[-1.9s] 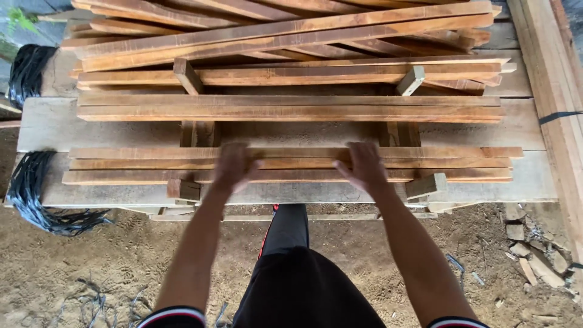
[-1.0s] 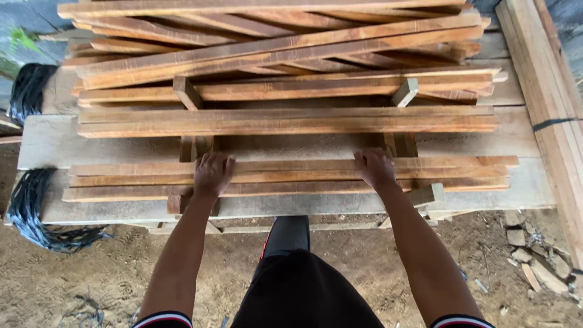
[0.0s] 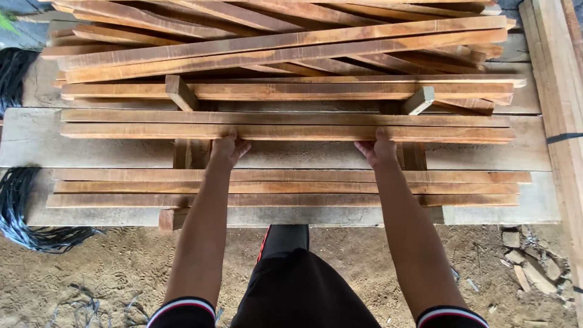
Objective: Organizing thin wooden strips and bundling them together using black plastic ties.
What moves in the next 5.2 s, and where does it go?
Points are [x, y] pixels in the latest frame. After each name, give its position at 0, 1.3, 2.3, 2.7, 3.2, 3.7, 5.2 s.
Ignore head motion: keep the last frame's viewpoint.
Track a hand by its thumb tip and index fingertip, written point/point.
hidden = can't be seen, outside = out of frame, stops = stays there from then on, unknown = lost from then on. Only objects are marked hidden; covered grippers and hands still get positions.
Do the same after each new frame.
thin wooden strip: [288, 133] [290, 140] [290, 163] stops
thin wooden strip: [288, 118] [288, 118] [288, 118] [288, 118] [288, 118] [288, 118] [285, 131]
left hand: [231, 131]/[232, 137] [239, 136]/[233, 136] [235, 161]/[231, 158] [281, 172]/[268, 161] [281, 170]/[270, 160] [272, 153]/[265, 152] [254, 132]/[245, 127]
right hand: [382, 127]/[382, 135] [362, 138]/[367, 136] [360, 167]/[365, 163] [322, 170]/[331, 162] [325, 171]/[334, 160] [335, 157]/[340, 162] [344, 125]/[351, 130]

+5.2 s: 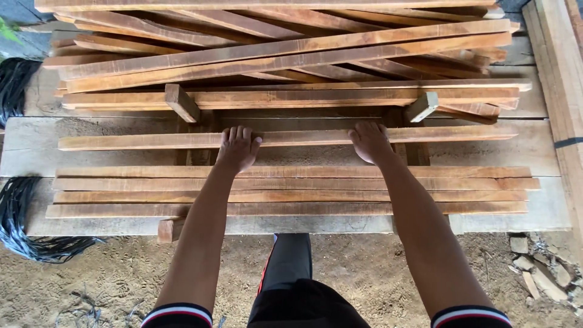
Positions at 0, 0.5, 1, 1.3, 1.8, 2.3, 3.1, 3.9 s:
thin wooden strip: [290, 138] [290, 152] [291, 157] stops
left hand: [259, 140]/[250, 135] [258, 154]/[248, 154] [258, 162]/[249, 156] [258, 170]/[251, 150] [261, 171]/[253, 153] [271, 188]/[260, 164] [275, 190]/[262, 164] [179, 190]/[184, 167]
right hand: [349, 133]/[356, 138] [346, 151]/[353, 154] [347, 163]/[353, 158] [346, 168]/[356, 152] [345, 170]/[357, 155] [342, 180]/[355, 157] [339, 183]/[348, 161] [217, 187]/[240, 157]

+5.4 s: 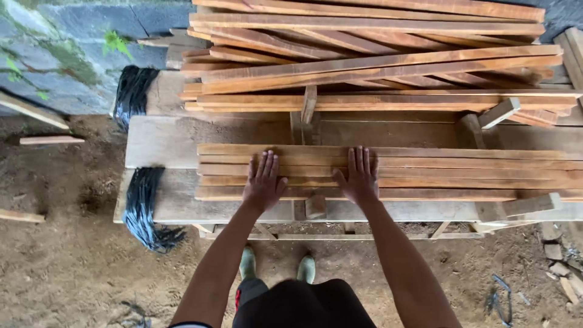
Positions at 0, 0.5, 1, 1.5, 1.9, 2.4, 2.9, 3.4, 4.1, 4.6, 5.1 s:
left hand: [286, 181]/[276, 156] [228, 164]/[232, 140] [200, 148]/[202, 134] [198, 141]/[203, 130] [198, 140]/[202, 129] [193, 141]/[201, 132] [190, 147]/[198, 138] [212, 150]/[207, 134] [223, 160]/[219, 143] [226, 162]/[225, 145] [188, 174]/[188, 169]
right hand: [334, 172]/[350, 149] [312, 168]/[332, 147] [310, 167]/[331, 147] [311, 166]/[329, 145] [309, 165]/[321, 142] [310, 163]/[322, 140] [307, 166]/[321, 143] [271, 168]/[297, 146] [251, 171]/[265, 146] [232, 169]/[249, 144] [234, 171]/[248, 146]

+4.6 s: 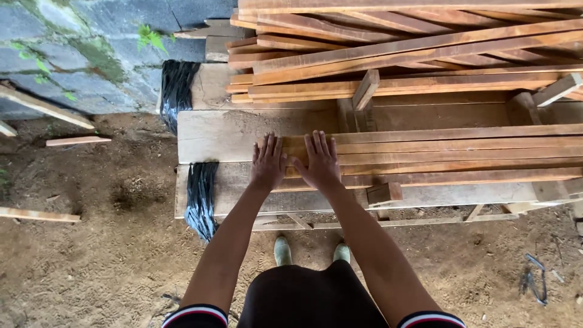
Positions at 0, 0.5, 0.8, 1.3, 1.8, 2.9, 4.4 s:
black plastic tie: hidden hidden [207, 182] [223, 176] [279, 134] [409, 130] [458, 103]
left hand: [284, 156]/[281, 138] [242, 170]/[242, 166] [220, 182]/[211, 182] [227, 166]/[226, 169] [280, 129]/[277, 131] [338, 109]/[343, 117] [439, 117]/[421, 115]
right hand: [293, 162]/[307, 136] [294, 164]/[307, 138] [294, 164]/[308, 138] [295, 164]/[308, 137] [300, 160]/[302, 144] [496, 156]/[490, 157] [486, 114]/[481, 114]

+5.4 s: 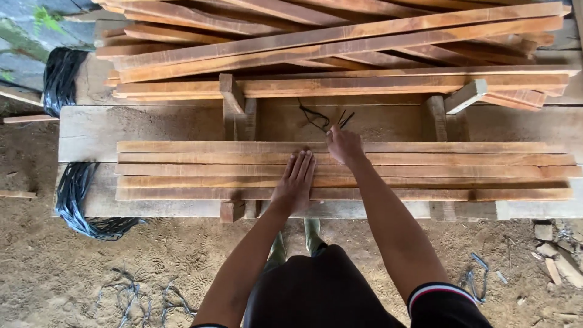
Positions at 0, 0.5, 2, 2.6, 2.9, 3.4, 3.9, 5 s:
black plastic tie: [321, 123] [317, 128] [298, 139] [305, 146] [303, 151] [305, 151] [306, 156] [291, 161]
left hand: [319, 205]/[313, 159] [311, 209]/[317, 191] [300, 205]/[301, 197] [296, 214]/[295, 214] [296, 212]/[292, 209] [317, 202]/[300, 195] [299, 217]/[300, 211] [260, 225]/[275, 209]
right hand: [328, 136]/[333, 138] [326, 141]/[326, 141] [301, 139]/[305, 142] [303, 148]/[307, 150] [305, 161]/[302, 159] [306, 171]/[304, 170] [307, 175]/[302, 176] [289, 173]/[283, 164]

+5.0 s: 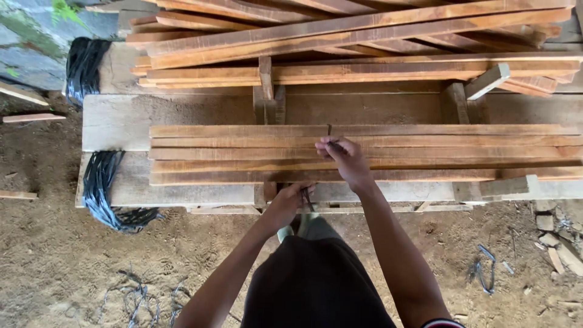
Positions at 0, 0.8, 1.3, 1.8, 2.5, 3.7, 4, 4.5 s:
black plastic tie: [329, 133] [305, 163] [306, 151] [302, 156] [303, 152] [308, 153] [309, 151] [310, 157]
left hand: [299, 195]/[312, 182] [302, 154]/[306, 159] [301, 126]/[306, 130] [303, 127]/[305, 128] [309, 129]/[308, 131] [314, 136]/[309, 136] [314, 136]/[312, 136] [318, 141]/[321, 150]
right hand: [328, 144]/[321, 136] [316, 126]/[313, 128] [317, 109]/[308, 117] [315, 126]/[313, 120] [309, 121]/[308, 126] [315, 131]/[317, 126] [314, 133]/[316, 132] [317, 127]/[320, 132]

